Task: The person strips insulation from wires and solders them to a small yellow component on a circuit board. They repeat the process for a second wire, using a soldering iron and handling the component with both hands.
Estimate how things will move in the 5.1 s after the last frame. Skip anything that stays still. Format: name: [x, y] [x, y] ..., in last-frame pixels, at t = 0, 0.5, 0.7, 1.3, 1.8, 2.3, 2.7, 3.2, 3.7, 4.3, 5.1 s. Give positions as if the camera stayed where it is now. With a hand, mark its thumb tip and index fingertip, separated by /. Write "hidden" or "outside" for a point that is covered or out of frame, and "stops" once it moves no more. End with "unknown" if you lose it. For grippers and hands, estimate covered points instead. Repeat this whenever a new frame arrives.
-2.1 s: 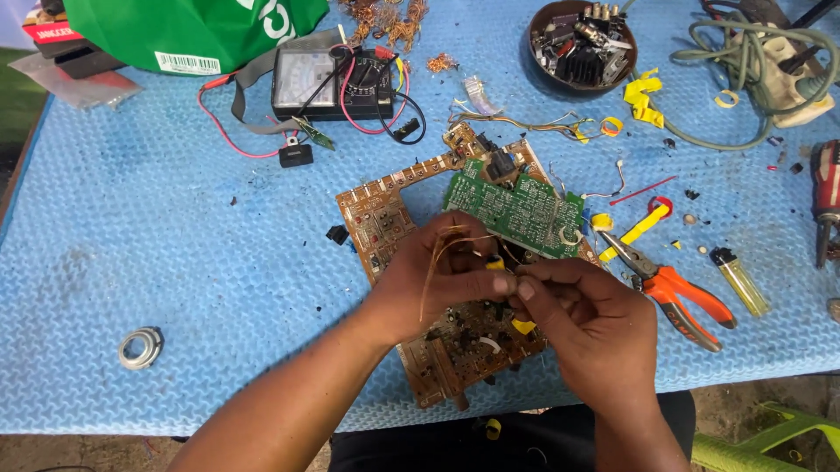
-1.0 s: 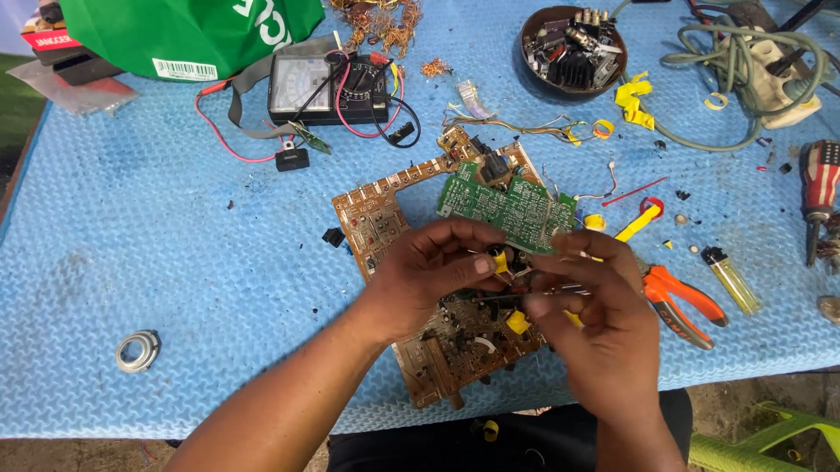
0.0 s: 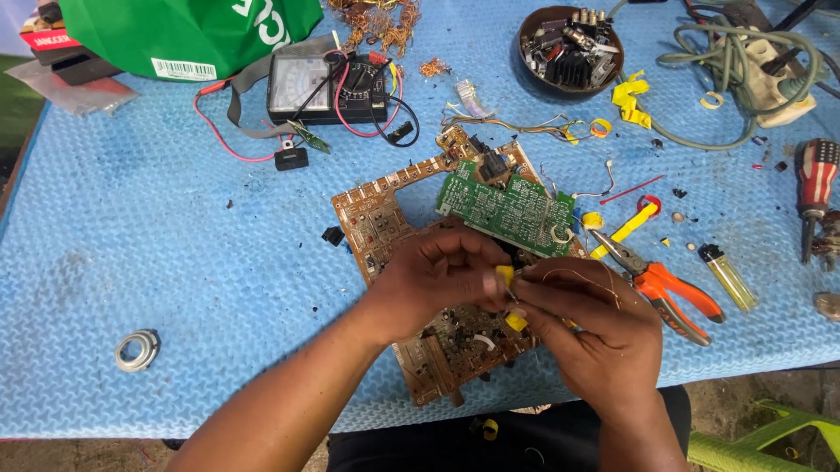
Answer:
small yellow-wrapped inductor coil: [504, 275] [509, 283] [508, 287] [508, 287] [505, 289] [505, 297] [500, 301] [505, 301] [511, 302] [505, 312] [523, 288]
thin copper wire: [580, 273] [540, 337] [545, 341] [535, 292] [600, 255] [553, 266] [546, 270] [548, 273] [560, 276] [501, 260] hidden
left hand: [497, 285]/[506, 265] [509, 309]/[511, 282] [508, 314]/[510, 287] [516, 311]/[513, 276] [502, 299]/[506, 275] [491, 303]/[511, 287] [486, 309]/[510, 290] [495, 313]/[508, 304] [512, 313]/[510, 292] [504, 316]/[508, 308] [517, 309]/[531, 269]
right hand: [519, 304]/[519, 284] [537, 294]/[527, 285] [537, 298]/[526, 289] [531, 304]/[531, 282] [529, 303]/[532, 280] [530, 304]/[522, 290] [524, 303]/[516, 291] [527, 312]/[517, 296] [539, 313]/[528, 306] [525, 323]/[514, 297] [558, 298]/[578, 274]

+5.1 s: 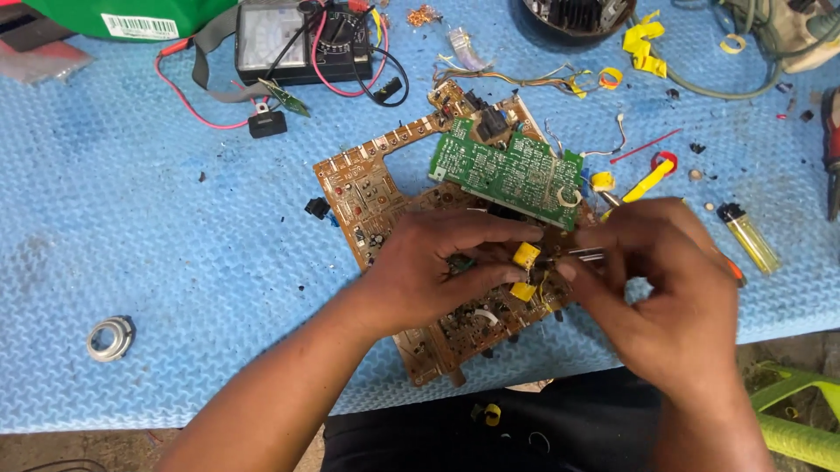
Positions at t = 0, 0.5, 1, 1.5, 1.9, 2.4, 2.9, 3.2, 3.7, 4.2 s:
small yellow-wrapped inductor coil: [526, 254] [526, 267] [524, 277] [529, 281] [531, 283] [528, 288] [527, 299] [526, 302] [535, 300] [533, 308]
left hand: [520, 278]/[536, 233] [521, 287]/[539, 250] [522, 301]/[533, 267] [522, 309]/[535, 265] [523, 309]/[539, 269] [521, 313]/[535, 279] [525, 323]/[533, 290] [524, 327]/[530, 294] [526, 326]/[539, 288] [523, 336]/[538, 302]
right hand: [565, 266]/[588, 238] [536, 285]/[540, 274] [537, 294]/[536, 291] [538, 302]/[549, 304] [535, 306]/[550, 290] [540, 302]/[545, 303] [537, 321]/[541, 312] [538, 320]/[539, 309] [542, 321]/[551, 311] [546, 333]/[542, 323]

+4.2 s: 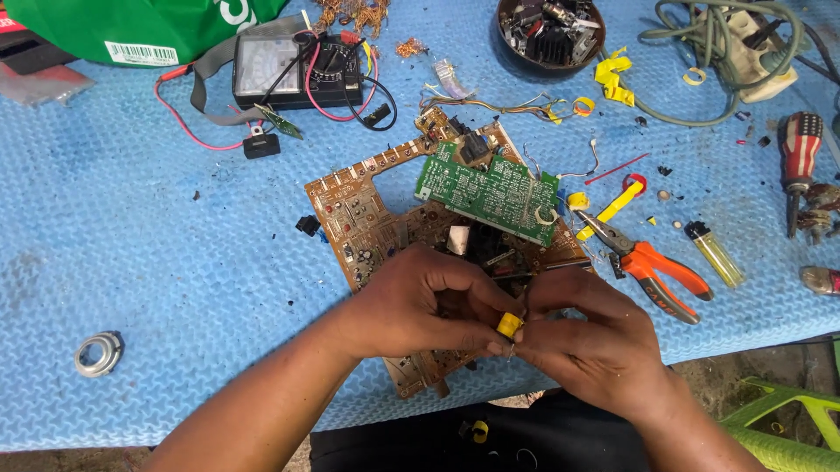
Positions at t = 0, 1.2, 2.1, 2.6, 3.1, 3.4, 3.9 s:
small yellow-wrapped inductor coil: [509, 324] [507, 304] [508, 278] [495, 261] [498, 266] [494, 261] [490, 251]
crinkled yellow tape strip: hidden hidden [512, 302] [502, 286] [512, 274] [508, 278] [510, 261]
left hand: [500, 352]/[515, 319] [497, 329]/[520, 300] [505, 301]/[527, 256] [493, 279]/[501, 252] [488, 282]/[508, 257] [488, 277]/[503, 254] [486, 271]/[499, 244]
right hand: [522, 348]/[519, 339] [531, 326]/[518, 312] [523, 282]/[533, 290] [512, 283]/[515, 290] [523, 276]/[522, 283] [517, 288]/[522, 301] [515, 294]/[515, 251]

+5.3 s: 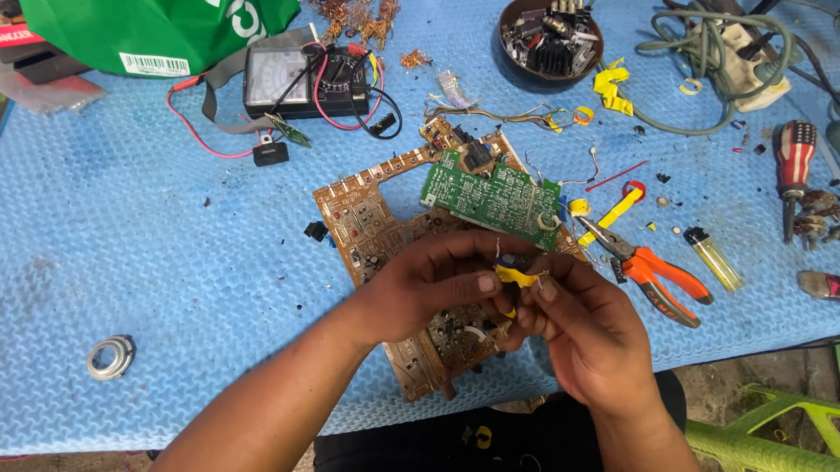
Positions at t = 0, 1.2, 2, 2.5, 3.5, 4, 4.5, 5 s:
small yellow-wrapped inductor coil: [509, 266] [493, 253] [489, 248] [489, 246] [483, 246] [485, 248] [480, 257] [488, 261]
crinkled yellow tape strip: [518, 277] [527, 266] [540, 279] [565, 265] [628, 275] [623, 282] [627, 291] [622, 312]
left hand: [494, 283]/[528, 250] [493, 271]/[511, 251] [491, 268]/[493, 251] [483, 268]/[505, 242] [476, 257]/[484, 237] [487, 265]/[487, 240] [474, 260]/[501, 243] [473, 274]/[494, 245]
right hand: [544, 287]/[525, 278] [556, 283]/[540, 277] [575, 298]/[557, 287] [599, 284]/[585, 268] [660, 300]/[640, 288] [655, 308]/[638, 283] [662, 311]/[644, 299] [637, 287]/[609, 270]

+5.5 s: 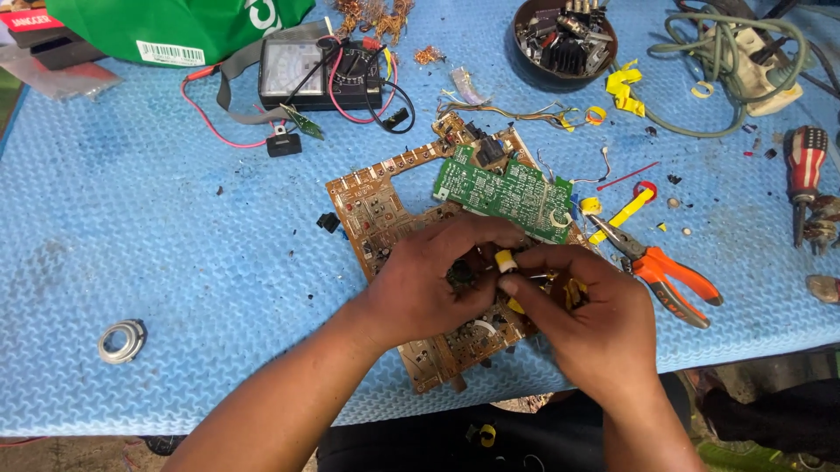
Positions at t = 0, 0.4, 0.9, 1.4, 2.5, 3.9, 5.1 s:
small yellow-wrapped inductor coil: [505, 261] [519, 268] [518, 271] [518, 269] [522, 277] [522, 277] [516, 267]
crinkled yellow tape strip: [574, 291] [594, 305] [582, 309] [576, 303] [582, 316] [567, 299] [584, 287]
small white tape strip: [508, 267] [523, 272] [523, 276] [518, 275] [523, 285] [525, 285] [532, 276]
left hand: [486, 275]/[515, 236] [511, 281]/[524, 253] [516, 293]/[522, 246] [504, 283]/[529, 248] [516, 294]/[535, 261] [514, 286]/[527, 268] [514, 291]/[504, 268]
right hand: [514, 282]/[523, 264] [532, 282]/[540, 265] [539, 279]/[540, 265] [541, 285]/[540, 275] [535, 295]/[548, 285] [530, 296]/[549, 252] [544, 294]/[563, 252]

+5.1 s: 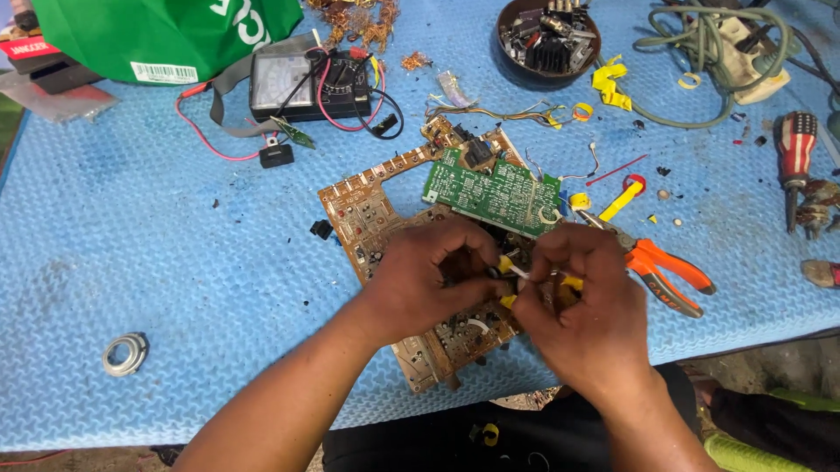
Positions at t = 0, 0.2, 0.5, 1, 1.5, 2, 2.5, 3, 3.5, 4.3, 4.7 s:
small yellow-wrapped inductor coil: [503, 265] [483, 233] [496, 246] [505, 253] [504, 255] [481, 239] [451, 261] [431, 240] [444, 254] [449, 259] [433, 245]
thin copper wire: hidden hidden hidden hidden hidden [591, 254] [543, 247] [494, 240] [498, 265] [531, 252] [500, 239]
crinkled yellow tape strip: [571, 282] [572, 286] [574, 284] [578, 281] [582, 277] [568, 267] [556, 258] [523, 233] [532, 258] [580, 227] [562, 205]
small white tape strip: [520, 273] [524, 273] [561, 260] hidden hidden hidden hidden [520, 232] [534, 255] [574, 219] [557, 211]
left hand: [502, 288]/[491, 266] [483, 255]/[475, 234] [481, 255]/[494, 230] [488, 252]/[502, 259] [494, 259]/[504, 277] [479, 254]/[493, 234] [503, 274]/[491, 281] [478, 236]/[472, 248] [489, 250]/[481, 265] [500, 257]/[494, 276] [483, 241]/[480, 252]
right hand: [533, 291]/[549, 248] [537, 294]/[545, 251] [569, 256]/[554, 238] [522, 261]/[521, 238] [523, 272]/[527, 238] [567, 262]/[557, 210] [531, 271]/[534, 211] [535, 285]/[536, 234] [525, 274]/[515, 255] [603, 228]/[595, 212] [565, 246]/[586, 186]

